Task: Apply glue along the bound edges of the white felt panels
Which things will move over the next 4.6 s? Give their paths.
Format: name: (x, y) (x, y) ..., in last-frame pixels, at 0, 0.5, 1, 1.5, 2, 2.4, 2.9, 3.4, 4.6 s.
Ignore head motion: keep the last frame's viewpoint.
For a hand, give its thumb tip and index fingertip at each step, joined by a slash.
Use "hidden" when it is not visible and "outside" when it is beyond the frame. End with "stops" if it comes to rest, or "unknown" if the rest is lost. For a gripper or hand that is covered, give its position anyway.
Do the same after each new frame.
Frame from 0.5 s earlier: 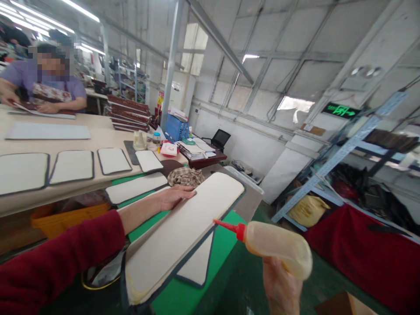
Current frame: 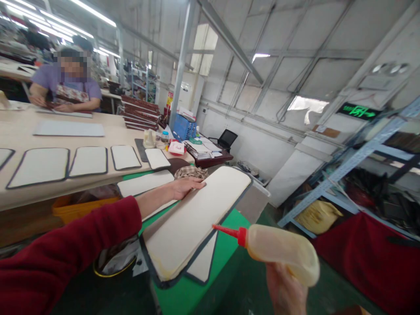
glue squeeze bottle with red nozzle: (278, 249) (272, 256) (287, 244) (271, 243) (271, 262) (289, 226) (313, 226) (289, 232) hidden
long white felt panel with dark binding: (196, 222) (199, 212) (198, 212) (193, 214) (192, 208) (190, 218) (188, 217) (190, 218) (197, 208)
left hand: (209, 186)/(211, 184) (210, 181)/(211, 179) (208, 180)/(207, 175) (206, 181)/(206, 173) (203, 175)/(203, 171) (206, 180)/(207, 175) (205, 182)/(207, 172) (206, 182)/(210, 174) (204, 178)/(202, 174)
right hand: (273, 256)/(288, 244) (267, 265)/(277, 248) (284, 250)/(293, 234) (270, 249)/(282, 236) (268, 270)/(279, 250) (286, 234)/(305, 223) (315, 232)/(330, 225) (288, 245)/(298, 230) unknown

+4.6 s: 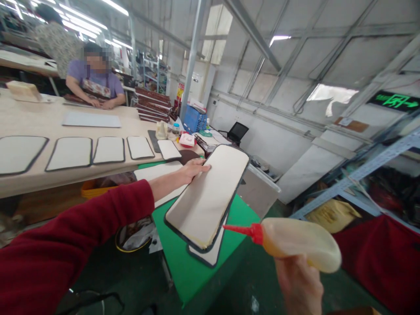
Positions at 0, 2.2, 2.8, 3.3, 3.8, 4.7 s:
glue squeeze bottle with red nozzle: hidden hidden (281, 206) (257, 231) (251, 227) (228, 204)
long white felt panel with dark binding: (209, 197) (210, 189) (215, 210) (211, 211) (208, 214) (184, 214)
left hand: (216, 169)/(214, 164) (211, 167)/(207, 166) (222, 182)/(226, 176) (219, 187)/(227, 177) (215, 192)/(223, 179) (185, 187)/(193, 174)

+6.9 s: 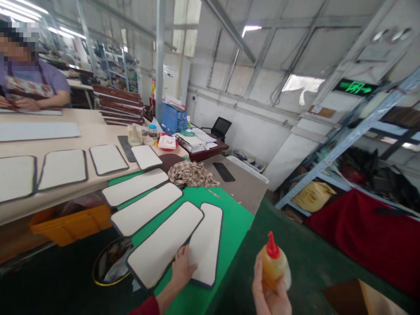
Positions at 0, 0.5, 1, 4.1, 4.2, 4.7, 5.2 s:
glue squeeze bottle with red nozzle: hidden (293, 261) (293, 259) (266, 229) (270, 227) (285, 213) (289, 204)
long white felt panel with dark binding: (205, 243) (225, 240) (229, 235) (229, 235) (229, 235) (234, 232) (236, 228)
left hand: (192, 265)/(188, 247) (210, 262)/(206, 246) (238, 277)/(232, 276) (115, 223)/(107, 223) (134, 219)/(129, 218) (229, 224)/(215, 218) (229, 222)/(218, 214)

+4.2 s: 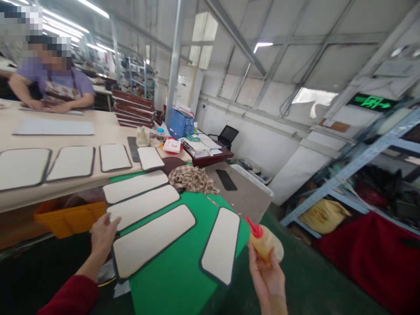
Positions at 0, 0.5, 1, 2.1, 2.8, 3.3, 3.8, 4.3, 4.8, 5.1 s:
glue squeeze bottle with red nozzle: (264, 242) (284, 230) (290, 220) (296, 227) (373, 219) outside outside outside outside outside
long white felt panel with dark binding: (221, 243) (228, 244) (231, 240) (234, 257) (286, 236) (301, 278) outside outside hidden hidden
left hand: (125, 218)/(121, 215) (224, 235)/(210, 226) (224, 233)/(214, 223) (230, 244)/(221, 232) (274, 222)/(276, 220) (280, 246)/(283, 245) (295, 257)/(299, 252) (359, 301)/(347, 289) outside/(350, 295) (361, 306)/(342, 288)
right hand: (273, 242)/(263, 236) (292, 229)/(284, 225) (297, 220)/(290, 216) (303, 227)/(295, 223) (384, 227)/(374, 213) outside outside outside outside outside

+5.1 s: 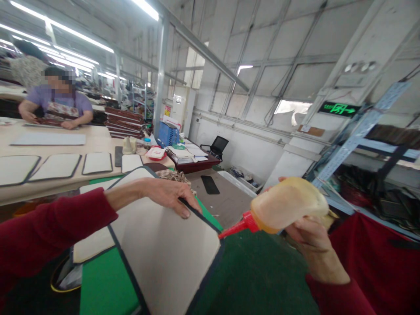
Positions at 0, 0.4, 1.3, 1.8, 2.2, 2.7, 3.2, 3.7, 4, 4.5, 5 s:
glue squeeze bottle with red nozzle: (285, 207) (282, 208) (277, 221) (277, 228) (280, 231) (285, 235) (271, 227) (242, 214) (227, 209) (213, 208) (213, 212)
long white felt panel with dark binding: (164, 241) (159, 234) (149, 239) (146, 237) (143, 238) (150, 254) (155, 274) (125, 275) (106, 277) (101, 265) (119, 252)
left hand: (193, 223)/(206, 225) (186, 212)/(198, 212) (186, 206)/(194, 207) (181, 206)/(191, 202) (179, 204)/(188, 203) (179, 203)/(185, 201) (175, 212)/(179, 211) (154, 205)/(158, 206) (139, 201)/(142, 203) (129, 195)/(130, 197) (137, 190)/(139, 193)
right hand: (294, 215)/(282, 184) (286, 218)/(286, 188) (278, 231)/(279, 199) (282, 242)/(283, 203) (284, 244)/(281, 204) (283, 243)/(293, 217) (272, 236)/(280, 214) (243, 220)/(251, 201) (227, 215)/(235, 196) (212, 214)/(219, 196) (210, 218)/(220, 197)

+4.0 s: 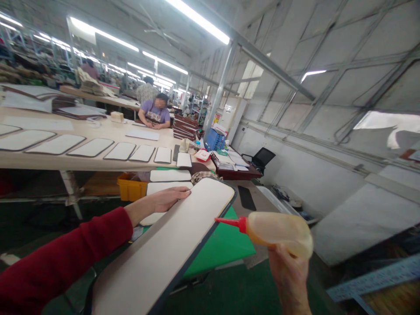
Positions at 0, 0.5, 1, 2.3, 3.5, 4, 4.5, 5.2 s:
glue squeeze bottle with red nozzle: (276, 232) (258, 225) (259, 229) (264, 251) (270, 272) (239, 257) (221, 223) (234, 222)
long white felt panel with dark binding: (165, 245) (162, 234) (173, 230) (182, 211) (191, 203) (195, 193) (197, 191) (216, 200)
left hand: (195, 194)/(195, 196) (187, 186)/(186, 188) (192, 184)/(193, 186) (185, 177)/(188, 175) (176, 181)/(180, 177) (175, 177)/(179, 175) (178, 190)/(186, 185) (199, 194)/(201, 186)
right hand: (276, 239)/(288, 221) (258, 230)/(266, 213) (255, 234)/(268, 215) (260, 260)/(269, 235) (258, 274)/(287, 271) (247, 261)/(262, 251) (230, 230)/(224, 221) (242, 228)/(239, 219)

